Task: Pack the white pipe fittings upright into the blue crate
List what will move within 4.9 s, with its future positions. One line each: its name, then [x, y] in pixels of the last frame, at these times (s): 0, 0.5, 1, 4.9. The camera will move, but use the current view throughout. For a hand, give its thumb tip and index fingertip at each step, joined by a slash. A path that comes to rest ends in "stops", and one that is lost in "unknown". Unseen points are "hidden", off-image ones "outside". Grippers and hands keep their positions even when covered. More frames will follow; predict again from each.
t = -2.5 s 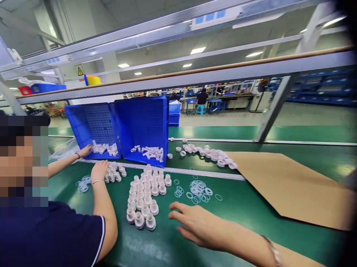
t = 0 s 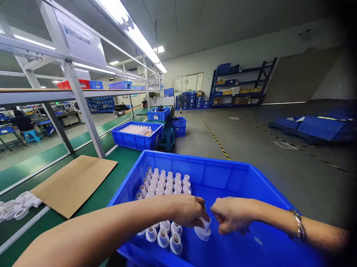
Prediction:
pair of white pipe fittings: [202, 229] [181, 223] hidden hidden
left hand: [200, 225]/[204, 222] [192, 225]/[194, 216] unknown
right hand: [222, 227]/[230, 227] [186, 226]/[182, 221] unknown

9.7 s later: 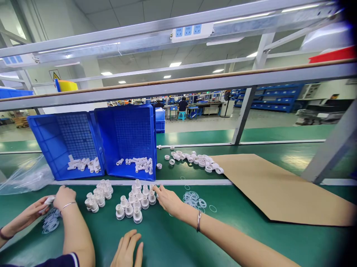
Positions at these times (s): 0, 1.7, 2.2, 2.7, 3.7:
brown cardboard sheet: [276, 188] [276, 188] [276, 188] [285, 181] [343, 122]

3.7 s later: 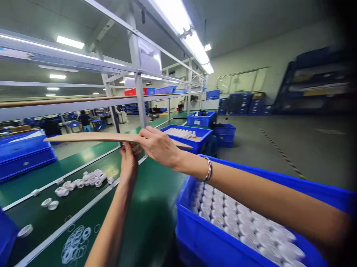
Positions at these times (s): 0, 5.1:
brown cardboard sheet: [117, 139] [289, 236]
left hand: [125, 144]/[134, 141] [208, 205]/[218, 192]
right hand: [141, 145]/[135, 143] [332, 217]/[354, 209]

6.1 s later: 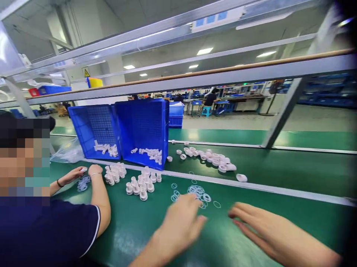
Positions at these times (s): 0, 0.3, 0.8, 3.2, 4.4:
left hand: [194, 220]/[192, 206] [131, 194]/[132, 185] [132, 191]/[134, 190] [174, 193]/[173, 183] [140, 183]/[143, 185]
right hand: [215, 215]/[209, 213] [147, 194]/[142, 188] [152, 192]/[152, 191] [255, 214]/[249, 208] [153, 171]/[152, 172]

